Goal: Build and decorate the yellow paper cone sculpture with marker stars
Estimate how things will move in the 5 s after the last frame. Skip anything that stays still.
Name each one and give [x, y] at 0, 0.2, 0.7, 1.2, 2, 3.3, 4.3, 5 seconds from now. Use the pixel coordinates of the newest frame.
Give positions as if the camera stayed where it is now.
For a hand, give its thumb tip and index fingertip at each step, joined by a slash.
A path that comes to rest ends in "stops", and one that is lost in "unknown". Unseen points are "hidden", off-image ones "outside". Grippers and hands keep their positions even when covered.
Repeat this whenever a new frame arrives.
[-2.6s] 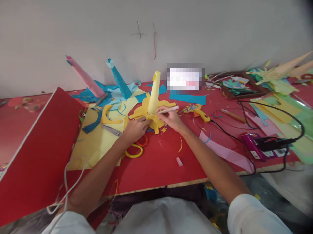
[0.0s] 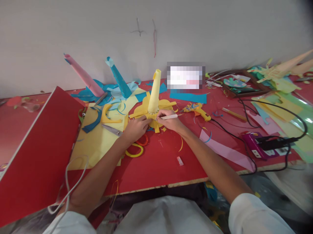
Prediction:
pale pink marker: [169, 117] [169, 116] [168, 113] [167, 112] [172, 111] [165, 111] [165, 112] [172, 115]

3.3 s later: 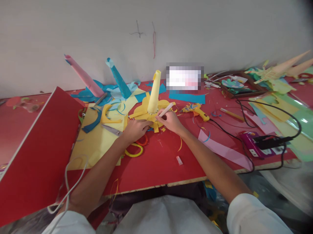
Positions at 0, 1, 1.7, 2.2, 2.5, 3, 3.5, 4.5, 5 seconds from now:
pale pink marker: [165, 111] [164, 112] [171, 115] [168, 114] [167, 114] [166, 115] [167, 115] [153, 119] [150, 118]
right hand: [154, 117]/[158, 119] [153, 118]/[158, 120] [157, 117]/[158, 119] [155, 118]/[160, 120] [154, 119]/[160, 121] [154, 120]/[160, 122] [156, 119]/[162, 121] [158, 118]/[151, 113] [195, 116]/[190, 117]

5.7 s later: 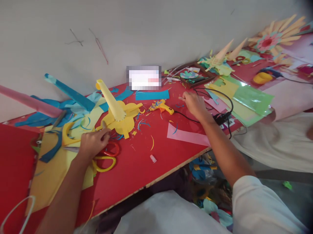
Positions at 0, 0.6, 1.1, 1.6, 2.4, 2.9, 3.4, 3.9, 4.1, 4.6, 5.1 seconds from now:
pale pink marker: [104, 125] [103, 129] [105, 137] [103, 129] stops
yellow-orange marker: [184, 99] [128, 129] [128, 117] [129, 120] [131, 124] [129, 125] [130, 121] [129, 121] [128, 121] [133, 119] [132, 126]
left hand: [105, 133]/[108, 131] [119, 137]/[119, 136] [98, 130]/[103, 127] [116, 138]/[122, 135] [116, 139]/[124, 135] [116, 139]/[124, 135] [114, 135]/[120, 132] [115, 135]/[121, 132] [115, 135]/[121, 133] [115, 137]/[122, 134] [115, 138]/[124, 135]
right hand: [184, 99]/[183, 99] [120, 137]/[120, 139] [131, 119]/[124, 116] [123, 123]/[124, 125] [124, 129]/[127, 128] [124, 130]/[127, 128] [124, 125]/[126, 124] [124, 125]/[125, 124] [125, 126]/[125, 126] [125, 123]/[127, 122] [125, 132]/[128, 131]

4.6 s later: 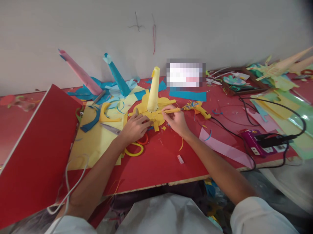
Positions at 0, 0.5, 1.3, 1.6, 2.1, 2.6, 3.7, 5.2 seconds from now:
pale pink marker: [137, 112] [137, 113] [137, 113] [137, 113] [137, 113] [137, 113] [137, 113] [138, 125]
yellow-orange marker: [172, 111] [167, 118] [166, 120] [166, 119] [166, 120] [166, 119] [166, 119] [174, 113]
left hand: [147, 125]/[152, 124] [146, 126]/[153, 126] [146, 126]/[153, 126] [146, 126]/[153, 126] [146, 126]/[153, 126] [146, 126]/[153, 126] [146, 126]/[153, 126] [150, 104]/[144, 85]
right hand: [162, 113]/[162, 113] [159, 122]/[161, 122] [159, 126]/[161, 124] [158, 124]/[161, 123] [157, 124]/[160, 124] [158, 124]/[161, 123] [159, 125]/[161, 124] [162, 117]/[165, 118]

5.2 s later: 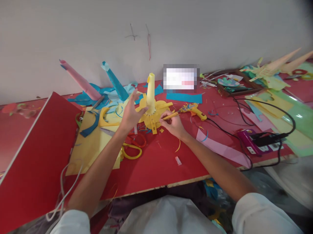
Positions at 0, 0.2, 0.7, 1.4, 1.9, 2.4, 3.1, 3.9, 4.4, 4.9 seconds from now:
yellow paper cone sculpture: [151, 107] [150, 105] [140, 91] [155, 108] [154, 110] [152, 110] stops
yellow-orange marker: [170, 116] [172, 116] [182, 115] [172, 116] [184, 112] [180, 113] [165, 117] [165, 118] stops
left hand: [146, 108]/[140, 91] [152, 102]/[150, 87] [144, 88]/[135, 80] [158, 103]/[147, 92] [155, 115]/[148, 96] [152, 113]/[146, 96] [147, 130]/[152, 128] [146, 130]/[152, 128] [146, 132]/[153, 130] [146, 132]/[152, 131]
right hand: [159, 121]/[162, 121] [162, 119]/[164, 119] [169, 113]/[170, 115] [163, 114]/[162, 116] [177, 109]/[174, 104] [169, 110]/[168, 111] [157, 121]/[160, 122] [159, 123]/[161, 123] [159, 125]/[161, 125] [159, 126]/[161, 126]

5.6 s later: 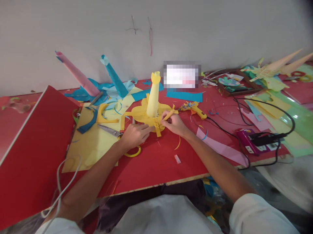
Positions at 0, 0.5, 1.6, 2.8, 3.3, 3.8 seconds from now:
yellow-orange marker: [168, 116] [169, 121] [168, 123] stops
right hand: [161, 122]/[163, 122] [159, 124]/[165, 125] [160, 129]/[162, 128] stops

